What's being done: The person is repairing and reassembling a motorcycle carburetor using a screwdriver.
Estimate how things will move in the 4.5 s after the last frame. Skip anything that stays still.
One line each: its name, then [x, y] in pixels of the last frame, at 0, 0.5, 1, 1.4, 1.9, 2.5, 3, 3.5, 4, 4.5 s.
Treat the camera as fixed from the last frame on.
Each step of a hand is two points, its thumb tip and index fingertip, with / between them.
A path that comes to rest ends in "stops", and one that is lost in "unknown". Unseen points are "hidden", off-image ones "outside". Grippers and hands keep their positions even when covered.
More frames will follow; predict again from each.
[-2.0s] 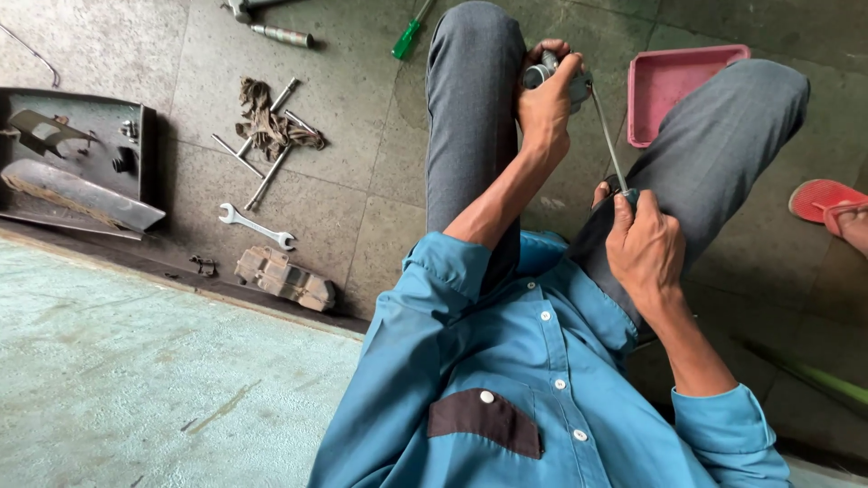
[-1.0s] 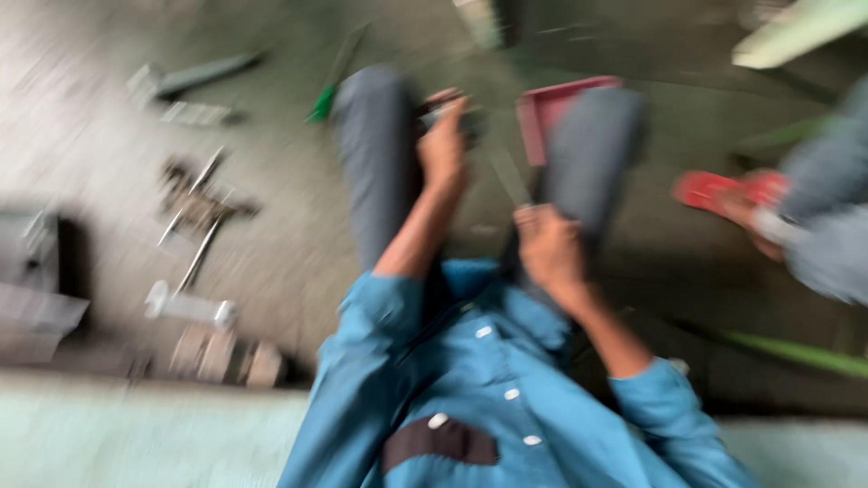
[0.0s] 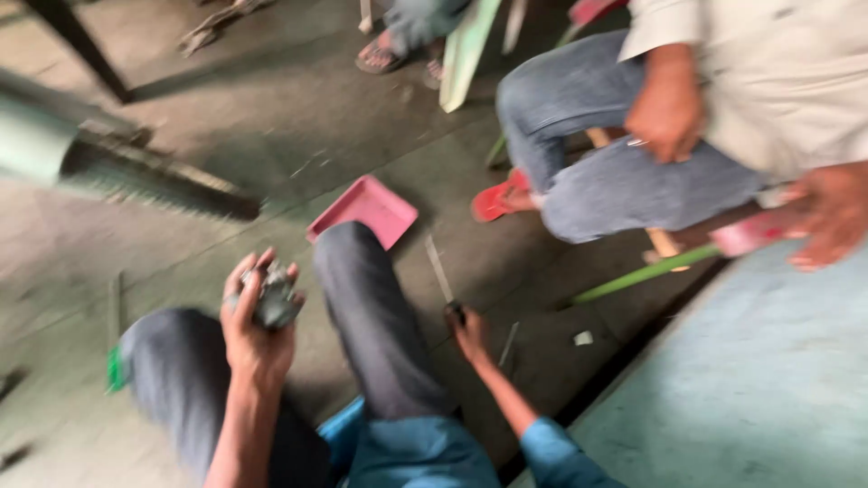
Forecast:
grey metal carburetor: [273, 298] [281, 310] [285, 324] [326, 317] [367, 319] hidden hidden hidden hidden [322, 315]
teal-handled screwdriver: [446, 289] [382, 356] [386, 363] [385, 361] [390, 360] [385, 355] [376, 354] [375, 360] [370, 357] [367, 366]
left hand: [252, 279]/[250, 257] [241, 315]/[256, 293] [275, 306]/[282, 304] [313, 313]/[326, 313] [336, 351]/[350, 350] [315, 406]/[331, 404] [306, 412]/[325, 410] [314, 406]/[335, 406] [310, 326]/[335, 324] [290, 312]/[311, 297]
right hand: [448, 307]/[452, 314] [400, 384]/[397, 357] [401, 383]/[396, 353] [401, 384]/[400, 353] [406, 380]/[402, 358] [402, 374]/[397, 355] [388, 376]/[388, 351] [391, 380]/[378, 360] [391, 382]/[378, 360] [389, 388]/[375, 360]

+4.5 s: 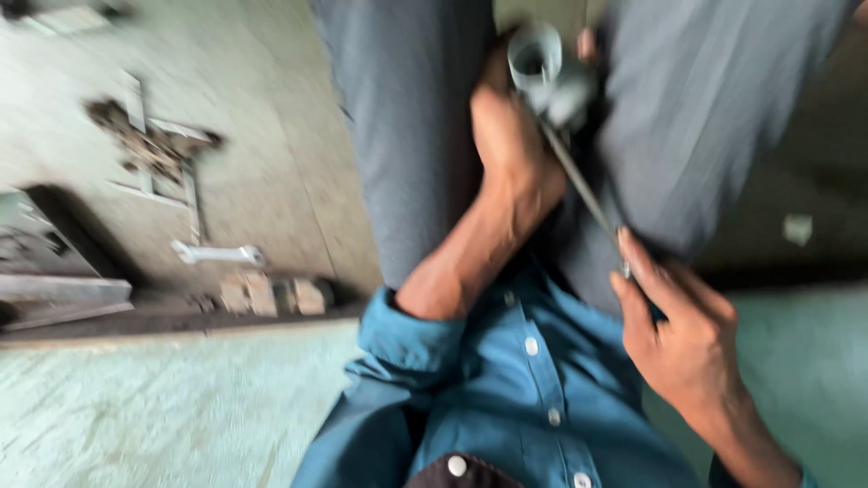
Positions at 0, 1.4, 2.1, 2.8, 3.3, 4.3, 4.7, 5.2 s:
grey metal carburetor: [553, 79] [536, 55] [550, 52] [541, 50] [545, 57] [530, 60] [516, 55] [523, 47]
teal-handled screwdriver: [602, 221] [601, 211] [614, 210] [613, 208] [620, 204] [618, 194] [610, 192] [605, 180]
left hand: [503, 44]/[550, 30] outside outside [509, 5]/[535, 2] [516, 14]/[533, 9] [505, 26]/[506, 9] [487, 15]/[499, 6] [492, 16]/[515, 34]
right hand: [620, 270]/[628, 228] [622, 253]/[643, 218] [628, 254]/[647, 215] [622, 255]/[664, 220] [637, 245]/[668, 210] [638, 229]/[662, 238] [627, 224]/[651, 235] [620, 222]/[644, 230]

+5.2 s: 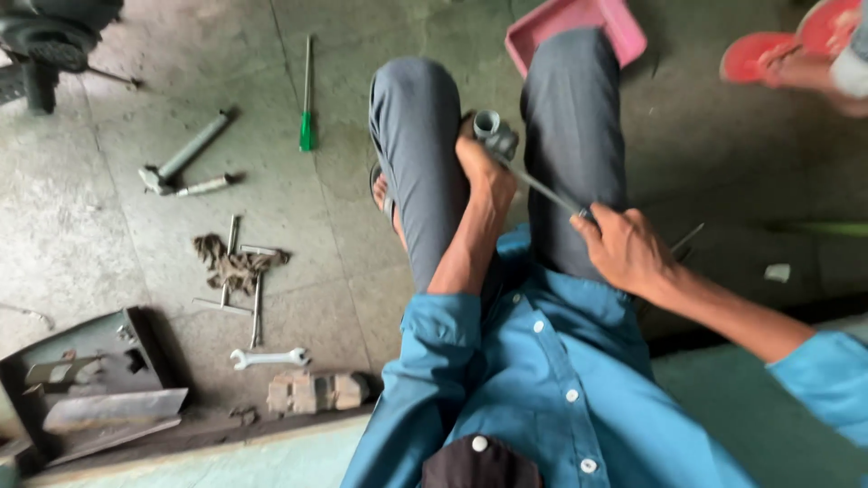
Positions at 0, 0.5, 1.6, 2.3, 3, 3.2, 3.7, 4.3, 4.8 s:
grey metal carburetor: [494, 136] [522, 133] [510, 121] [513, 125] [510, 122] [505, 120] [503, 122] stops
teal-handled screwdriver: [559, 201] [624, 87] [585, 195] [580, 195] [574, 193] [578, 194] [574, 189] [565, 191] [567, 182]
left hand: [472, 121]/[487, 128] [501, 111]/[524, 87] [511, 107]/[505, 93] [513, 107]/[507, 94] [512, 105]/[504, 94] [512, 102]/[503, 95] [513, 110]/[502, 88] [509, 108]/[497, 86] [504, 108]/[496, 91]
right hand: [576, 227]/[598, 235] [547, 166]/[582, 123] [586, 237]/[597, 221] [586, 222]/[584, 209] [582, 232]/[596, 221] [586, 227]/[597, 203] [581, 218]/[589, 206] [575, 215]/[583, 203] [575, 214]/[585, 198]

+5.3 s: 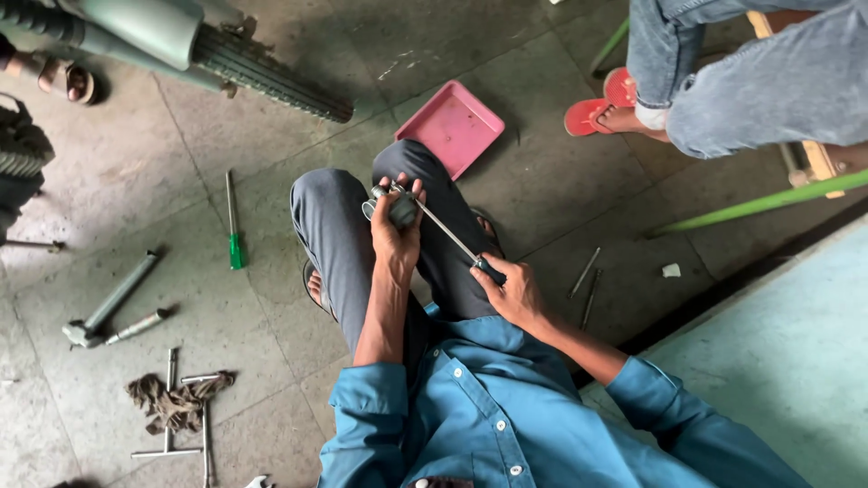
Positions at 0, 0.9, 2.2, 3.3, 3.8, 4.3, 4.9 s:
grey metal carburetor: [395, 206] [498, 149] [541, 153] [502, 179] [487, 183] [483, 190] [483, 190]
teal-handled screwdriver: [462, 245] [779, 184] [562, 248] [560, 254] [562, 253] [557, 249] [546, 227]
left hand: [395, 195]/[387, 182] [493, 125]/[493, 127] [560, 171]/[556, 128] [509, 194]/[501, 172] [495, 193]/[486, 175] [484, 203]/[471, 175] [478, 213]/[473, 182]
right hand: [474, 272]/[483, 255] [744, 216]/[728, 207] [553, 261]/[557, 259] [544, 259]/[549, 258] [544, 259]/[548, 259] [538, 257]/[544, 258] [539, 233]/[532, 235]

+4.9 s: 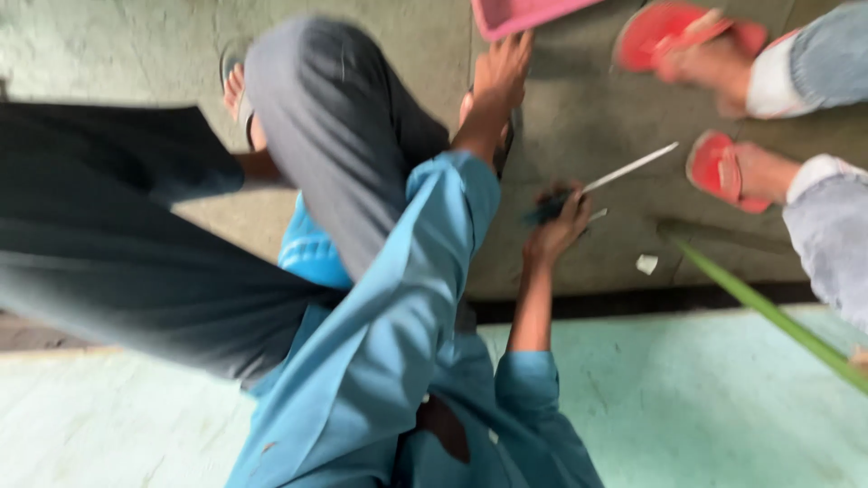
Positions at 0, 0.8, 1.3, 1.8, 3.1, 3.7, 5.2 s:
teal-handled screwdriver: [597, 183] outside outside [371, 396] [490, 291] [489, 301] [495, 351]
thin shiny metal rod: [594, 217] [594, 217] [594, 217] [594, 217] hidden [472, 250] outside
left hand: [511, 79]/[528, 23] outside/[386, 482] outside [369, 462]/[363, 406] [416, 311]/[407, 310] [433, 330]/[425, 314] [440, 389]/[415, 377]
right hand: [581, 189]/[572, 180] outside outside [583, 251]/[594, 237] [849, 333]/[853, 321] [637, 314]/[650, 302] [624, 410]/[578, 372]

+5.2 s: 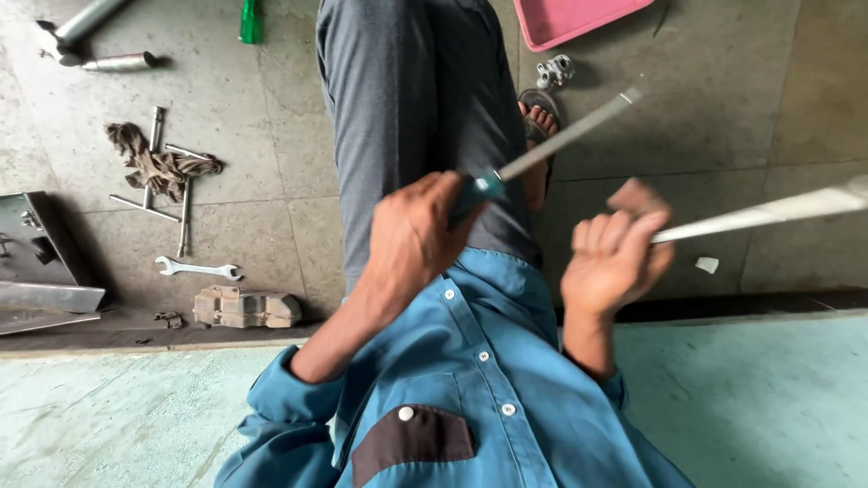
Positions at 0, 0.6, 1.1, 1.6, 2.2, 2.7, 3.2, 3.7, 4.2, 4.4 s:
teal-handled screwdriver: [529, 157] [567, 203] [550, 135] [581, 113] [562, 138] [593, 194] [608, 218] [543, 205] [473, 222] [494, 219]
thin shiny metal rod: [753, 216] [727, 115] [842, 167] [819, 188] [791, 213] [773, 121] [791, 148] [606, 198] [542, 227] [474, 258]
left hand: [482, 204]/[464, 188] [529, 248]/[495, 239] [487, 162]/[478, 148] [507, 148]/[497, 142] [505, 175]/[483, 172] [553, 220]/[527, 205] [568, 215]/[566, 162] [519, 237]/[510, 225] [456, 263]/[447, 235] [437, 258]/[427, 224]
right hand: [633, 208]/[594, 200] [652, 167]/[600, 194] [778, 228]/[755, 236] [745, 297]/[763, 319] [648, 221]/[619, 218] [684, 174]/[621, 194] [749, 192]/[684, 200] [604, 204]/[598, 216] [483, 206]/[470, 199] [579, 177]/[571, 165]

